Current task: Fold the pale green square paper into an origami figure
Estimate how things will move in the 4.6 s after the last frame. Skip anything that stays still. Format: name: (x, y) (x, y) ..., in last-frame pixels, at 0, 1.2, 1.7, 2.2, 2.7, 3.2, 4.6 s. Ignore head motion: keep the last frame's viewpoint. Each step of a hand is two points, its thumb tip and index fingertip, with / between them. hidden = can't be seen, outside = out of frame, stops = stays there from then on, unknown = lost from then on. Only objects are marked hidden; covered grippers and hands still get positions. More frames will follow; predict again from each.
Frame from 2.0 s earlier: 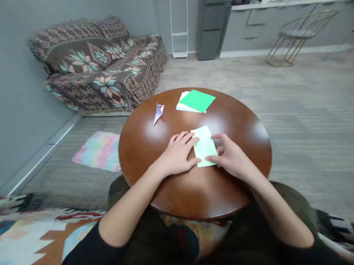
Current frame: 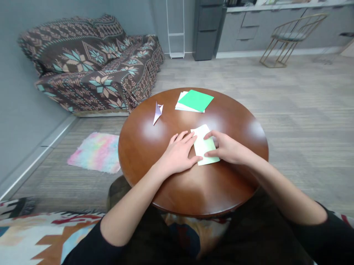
right hand: (207, 155)/(206, 142) (207, 155)/(206, 140) (209, 147)/(206, 135) (206, 151)/(200, 138) (206, 152)/(201, 137) (212, 148)/(215, 133) (210, 161)/(211, 140)

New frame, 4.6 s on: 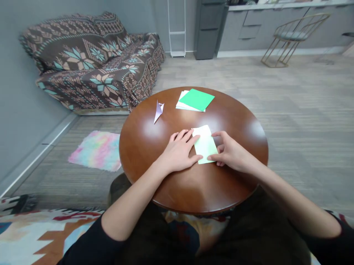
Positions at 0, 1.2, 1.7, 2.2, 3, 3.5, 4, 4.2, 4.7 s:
right hand: (210, 159)/(211, 139) (210, 157)/(211, 140) (202, 150)/(197, 136) (202, 153)/(198, 136) (201, 154)/(198, 136) (203, 152)/(205, 133) (206, 155)/(204, 134) (207, 156)/(209, 137) (208, 158)/(212, 143)

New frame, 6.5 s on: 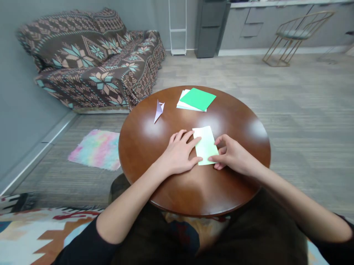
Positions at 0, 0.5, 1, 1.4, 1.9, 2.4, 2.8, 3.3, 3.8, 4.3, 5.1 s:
left hand: (201, 159)/(202, 140) (202, 159)/(201, 139) (201, 159)/(200, 137) (202, 156)/(201, 138) (205, 156)/(208, 136) (205, 157)/(208, 140) unknown
right hand: (209, 159)/(217, 146) (210, 158)/(217, 147) (209, 151)/(201, 138) (209, 151)/(202, 136) (210, 152)/(202, 137) (212, 157)/(216, 149) (211, 160)/(219, 149) (211, 159)/(220, 150) stops

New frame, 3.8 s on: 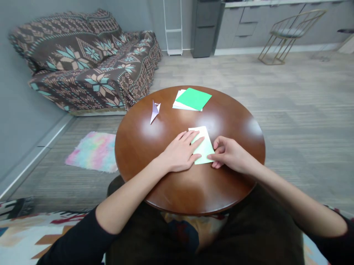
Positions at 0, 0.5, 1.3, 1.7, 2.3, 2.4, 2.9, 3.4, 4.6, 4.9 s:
right hand: (207, 158)/(216, 149) (207, 159)/(215, 151) (206, 159)/(215, 151) (206, 158)/(216, 152) (216, 150)/(219, 150) (216, 147)/(216, 149) (213, 152)/(209, 151) (218, 163)/(215, 163) (209, 130)/(206, 123) (211, 138)/(207, 129)

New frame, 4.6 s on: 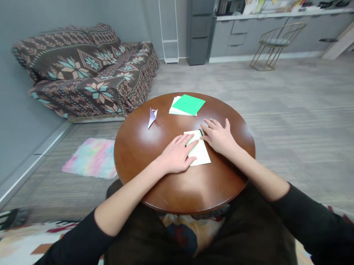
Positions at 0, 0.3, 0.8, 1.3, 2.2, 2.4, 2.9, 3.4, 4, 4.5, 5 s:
left hand: (196, 158)/(198, 141) (196, 158)/(198, 142) (196, 158)/(198, 141) (196, 158)/(198, 142) (197, 158)/(202, 143) (197, 158)/(203, 144) (196, 158)/(202, 145) (197, 158)/(198, 140) (196, 158)/(200, 143) (196, 159)/(203, 145) (193, 147)/(200, 136)
right hand: (202, 134)/(200, 127) (205, 141)/(201, 133) (207, 159)/(201, 148) (209, 178)/(203, 164) (198, 154)/(197, 145) (201, 153)/(199, 141) (199, 148)/(197, 143) (203, 152)/(198, 137) (195, 178)/(195, 154) (200, 176)/(199, 152) (200, 176)/(200, 153)

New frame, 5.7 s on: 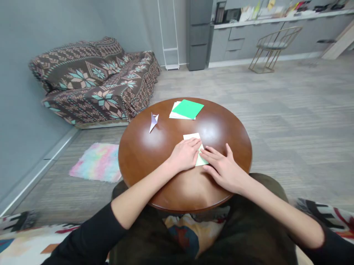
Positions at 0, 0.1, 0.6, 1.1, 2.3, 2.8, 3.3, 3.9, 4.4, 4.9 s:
pale green paper: (198, 150) (199, 149) (198, 150) (198, 150) (194, 152) (187, 142) (183, 132) (187, 140) (187, 138) (187, 142)
left hand: (198, 152)/(202, 144) (198, 151)/(203, 143) (198, 152)/(203, 143) (199, 152)/(203, 144) (191, 145)/(194, 142) (188, 137)/(193, 129) (181, 131)/(182, 124) (188, 138)/(195, 142) (183, 130)/(187, 135) (179, 129)/(180, 137)
right hand: (204, 165)/(197, 155) (207, 157)/(199, 154) (212, 156)/(210, 162) (209, 155)/(207, 159) (215, 125)/(211, 129) (190, 119)/(188, 121) (186, 127)/(193, 131) (193, 124)/(196, 129) (192, 126)/(194, 130) (191, 128)/(194, 132)

